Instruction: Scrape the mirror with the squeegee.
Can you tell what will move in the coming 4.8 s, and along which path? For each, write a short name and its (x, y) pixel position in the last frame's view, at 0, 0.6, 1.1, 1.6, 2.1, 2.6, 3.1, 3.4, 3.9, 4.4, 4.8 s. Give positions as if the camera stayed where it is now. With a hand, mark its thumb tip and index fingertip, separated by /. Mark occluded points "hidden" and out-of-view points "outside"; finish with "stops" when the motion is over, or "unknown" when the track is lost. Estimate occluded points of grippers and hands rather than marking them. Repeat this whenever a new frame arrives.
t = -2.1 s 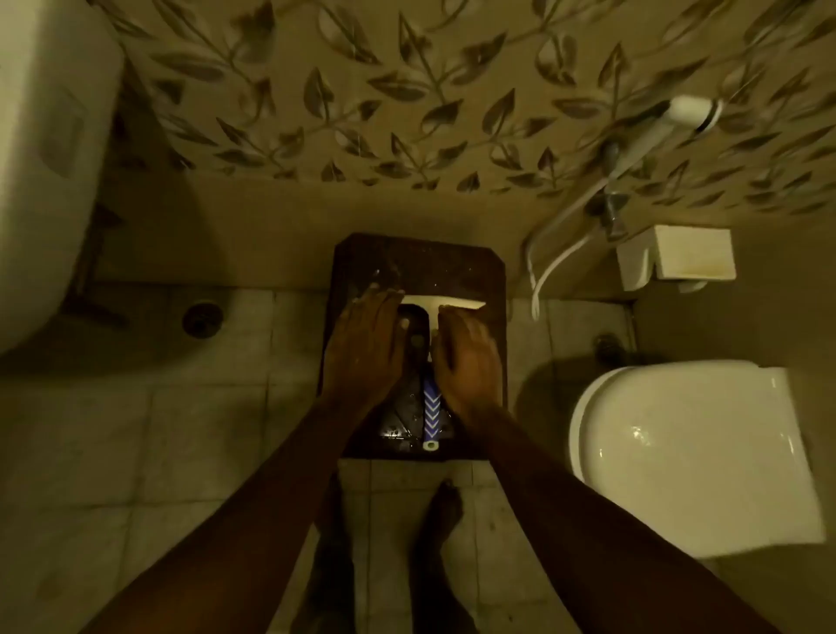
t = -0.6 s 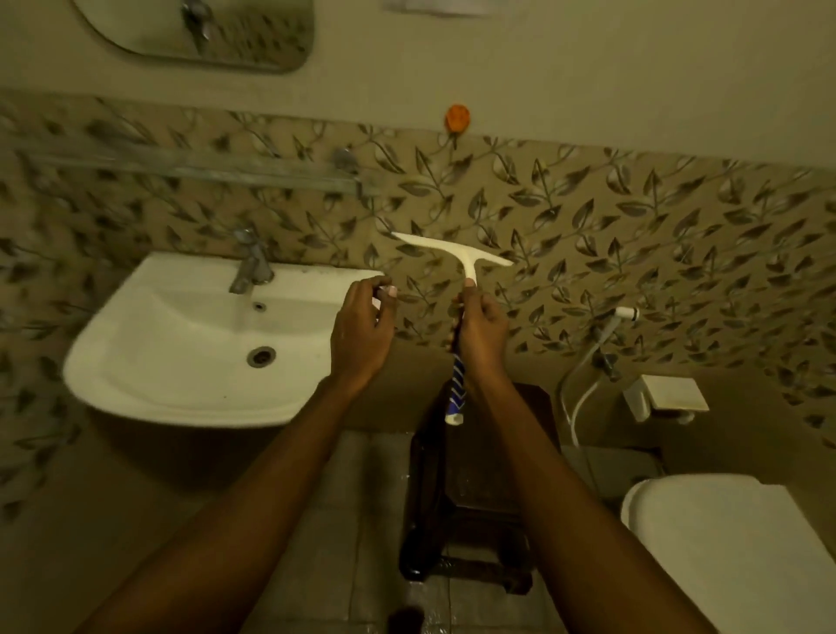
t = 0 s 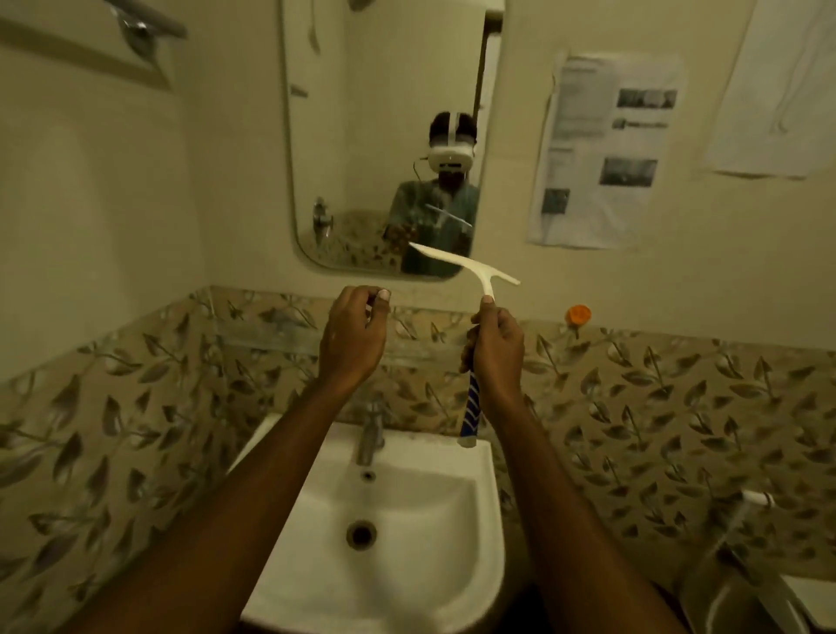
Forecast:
white squeegee with blue patterned handle: (486, 307) (435, 164) (453, 55) (458, 10) (452, 15) (459, 4) (455, 63) (461, 48) (468, 48) (452, 151) (453, 162)
left hand: (382, 292)/(385, 297) (335, 154)/(336, 160) (308, 96)/(290, 82) (280, 68)/(289, 85) (280, 72)/(290, 96) (280, 73)/(290, 94) (280, 73)/(290, 107) (282, 83)/(291, 118) (282, 100)/(290, 134) (283, 115)/(293, 146) (286, 130)/(294, 162)
right hand: (489, 301)/(469, 325) (438, 157)/(427, 173) (456, 34)/(453, 54) outside/(460, 5) outside/(455, 25) outside/(454, 21) (456, 43)/(454, 79) (463, 27)/(459, 63) (468, 26)/(472, 65) (452, 138)/(448, 164) (454, 157)/(447, 183)

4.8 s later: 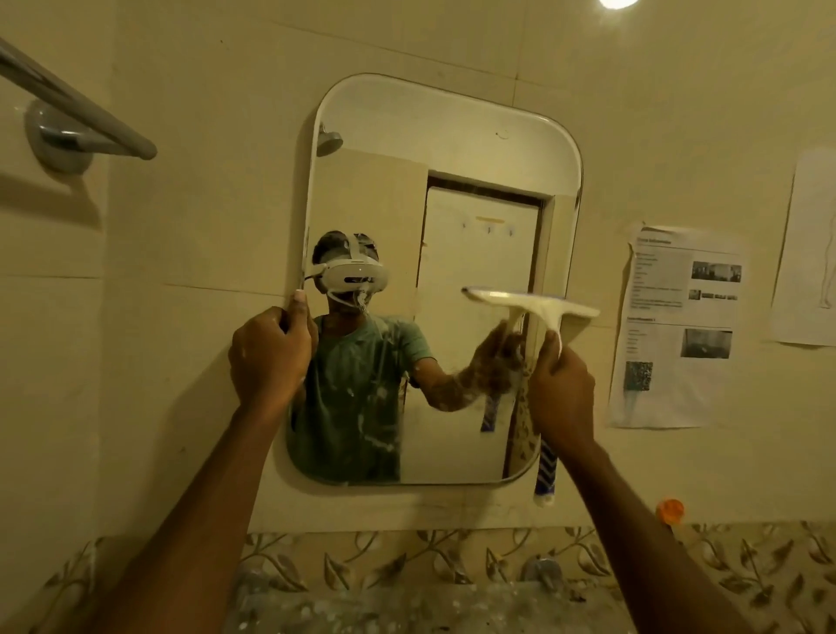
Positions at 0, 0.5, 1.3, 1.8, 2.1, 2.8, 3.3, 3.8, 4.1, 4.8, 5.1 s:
white squeegee with blue patterned handle: (551, 344) (557, 321) (543, 421) (551, 393) (538, 480) (535, 523) (539, 513) (519, 319) (517, 224) (497, 218) (514, 154)
left hand: (297, 292)/(300, 334) (299, 302)/(297, 342) (289, 312)/(295, 343) (289, 313)/(292, 340) (287, 313)/(291, 339) (288, 313)/(290, 337) (294, 314)/(300, 352) (299, 258)/(294, 274) (315, 185)/(315, 199) (310, 182)/(310, 201) (308, 183)/(308, 202)
right hand: (548, 336)/(528, 364) (555, 306)/(537, 336) (541, 412)/(522, 437) (550, 378)/(530, 403) (539, 467)/(520, 500) (534, 510)/(518, 549) (541, 502)/(526, 505) (521, 301)/(505, 318) (520, 202)/(507, 224) (494, 193)/(481, 219) (512, 115)/(494, 156)

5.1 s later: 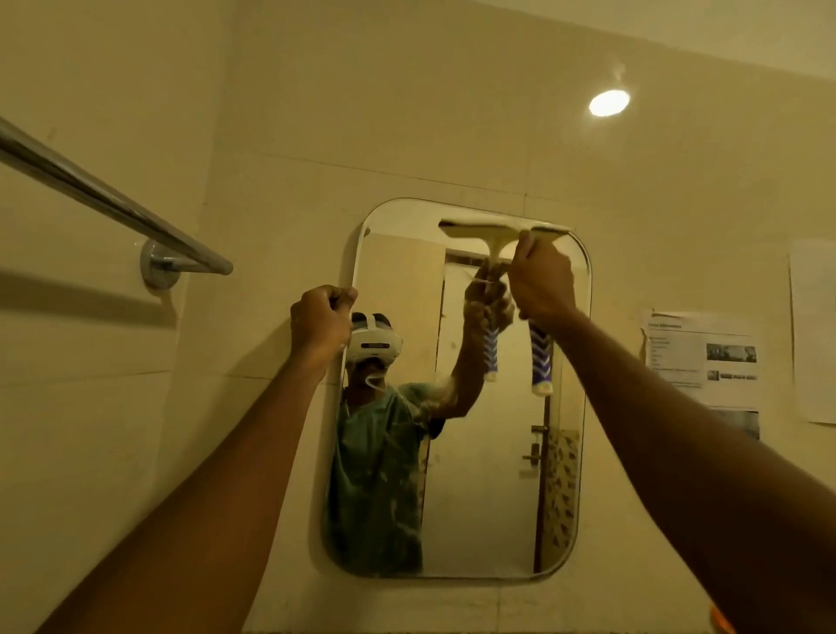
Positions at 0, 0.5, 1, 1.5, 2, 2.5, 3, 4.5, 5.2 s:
white squeegee with blue patterned handle: (528, 260) (514, 337) (517, 404) (510, 407) (512, 403) (505, 444) (502, 541) (491, 625) (472, 366)
left hand: (351, 286)/(349, 300) (349, 286)/(347, 305) (345, 318)/(341, 345) (343, 356)/(339, 391) (340, 378)/(336, 408) (333, 422)/(328, 456) (329, 449)/(326, 478) (332, 477)/(319, 515) (336, 296)/(348, 331)
right hand: (524, 230)/(511, 261) (509, 313)/(495, 339) (513, 382)/(500, 407) (507, 391)/(493, 415) (510, 384)/(494, 410) (503, 423)/(486, 453) (501, 515)/(483, 548) (491, 606)/(472, 633) (470, 346)/(454, 374)

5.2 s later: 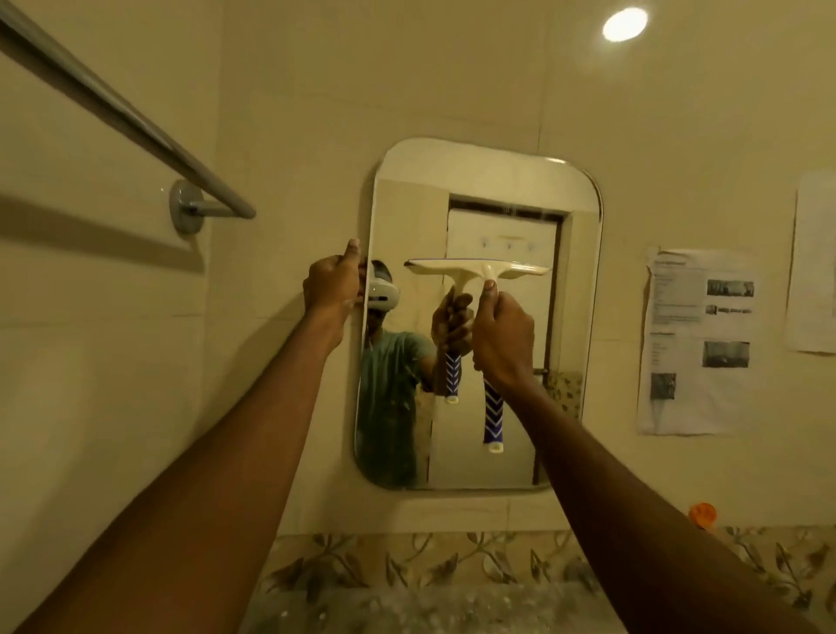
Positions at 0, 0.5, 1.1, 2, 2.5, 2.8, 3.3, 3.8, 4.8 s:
white squeegee with blue patterned handle: (490, 301) (484, 188) (465, 273) (464, 323) (461, 337) (448, 424) (454, 413) (456, 429) (458, 500)
left hand: (358, 236)/(369, 271) (346, 245)/(367, 268) (330, 237)/(374, 270) (339, 260)/(366, 299) (348, 296)/(364, 331) (346, 314)/(361, 349) (341, 345)/(359, 379) (339, 360)/(359, 392) (335, 318)/(356, 353)
right hand: (489, 282)/(473, 308) (493, 151)/(469, 193) (464, 245)/(446, 277) (462, 305)/(443, 332) (459, 322)/(445, 349) (440, 414)/(430, 429) (451, 403)/(435, 419) (456, 415)/(439, 438) (452, 491)/(445, 520)

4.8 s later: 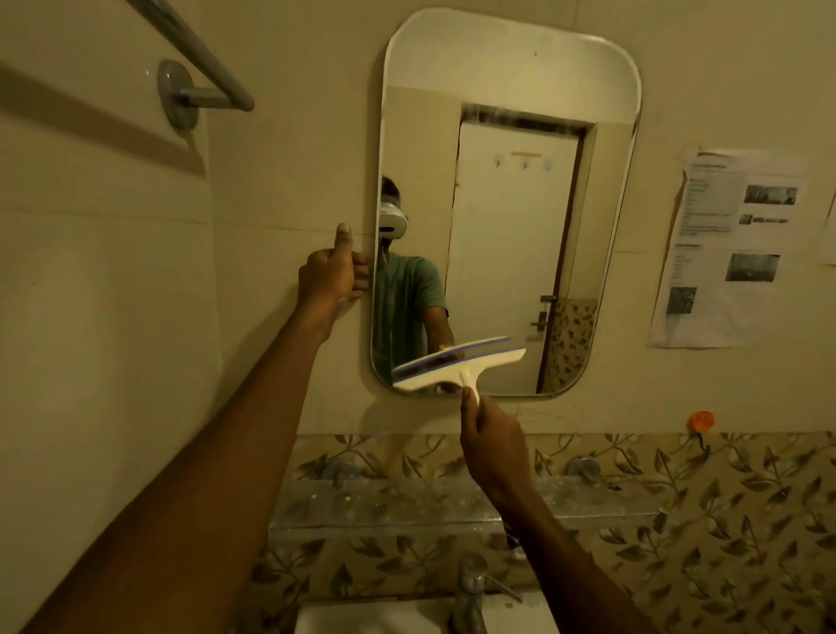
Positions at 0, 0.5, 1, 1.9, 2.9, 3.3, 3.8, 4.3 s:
white squeegee with blue patterned handle: (472, 403) (479, 157) (466, 133) (443, 371) (522, 385) (438, 384) (519, 389) (563, 397)
left hand: (347, 224)/(370, 263) (317, 131)/(378, 168) (308, 128)/(376, 176) (332, 146)/(379, 185) (365, 311)/(376, 315) (355, 314)/(377, 319) stops
right hand: (466, 394)/(458, 420) (483, 121)/(464, 144) (463, 91)/(453, 126) (429, 374)/(432, 376) (497, 387)/(504, 384) (416, 382)/(436, 385) (499, 384)/(511, 399) (545, 394)/(553, 398)

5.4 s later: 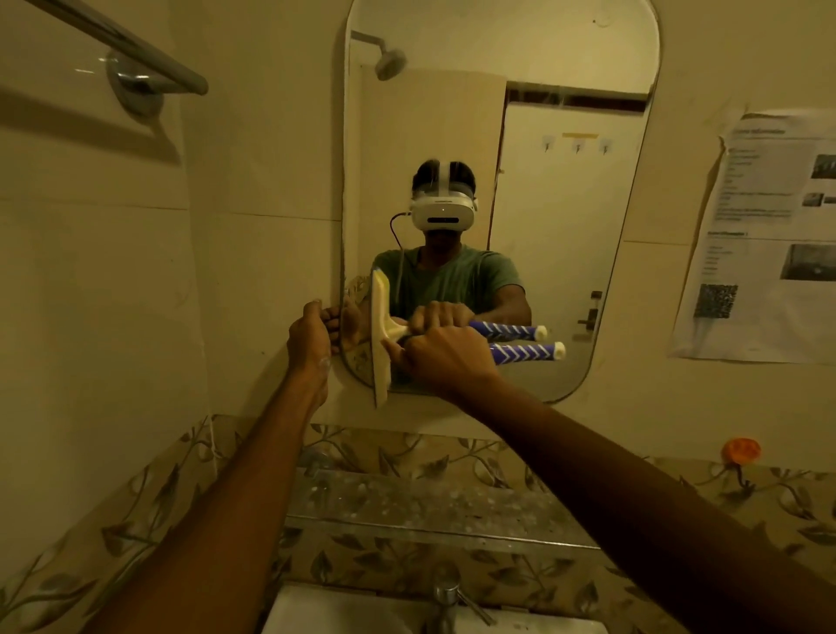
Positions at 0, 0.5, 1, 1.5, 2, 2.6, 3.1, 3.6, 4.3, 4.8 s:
white squeegee with blue patterned handle: (414, 344) (472, 347) (529, 356) (481, 345) (420, 305) (498, 299) (505, 310) (426, 365) (431, 371) (431, 320)
left hand: (318, 302)/(346, 310) (320, 300)/(346, 313) (319, 299)/(345, 315) (316, 298)/(346, 313) (319, 219)/(348, 239) (323, 216)/(353, 233) (319, 214)/(354, 234) stops
right hand: (392, 347)/(405, 333) (453, 347)/(454, 333) (501, 356)/(517, 355) (461, 345)/(472, 323) (394, 300)/(421, 297) (483, 283)/(485, 268) (491, 293)/(487, 286) (410, 367)/(419, 357) (415, 369)/(427, 364) (419, 304)/(433, 301)

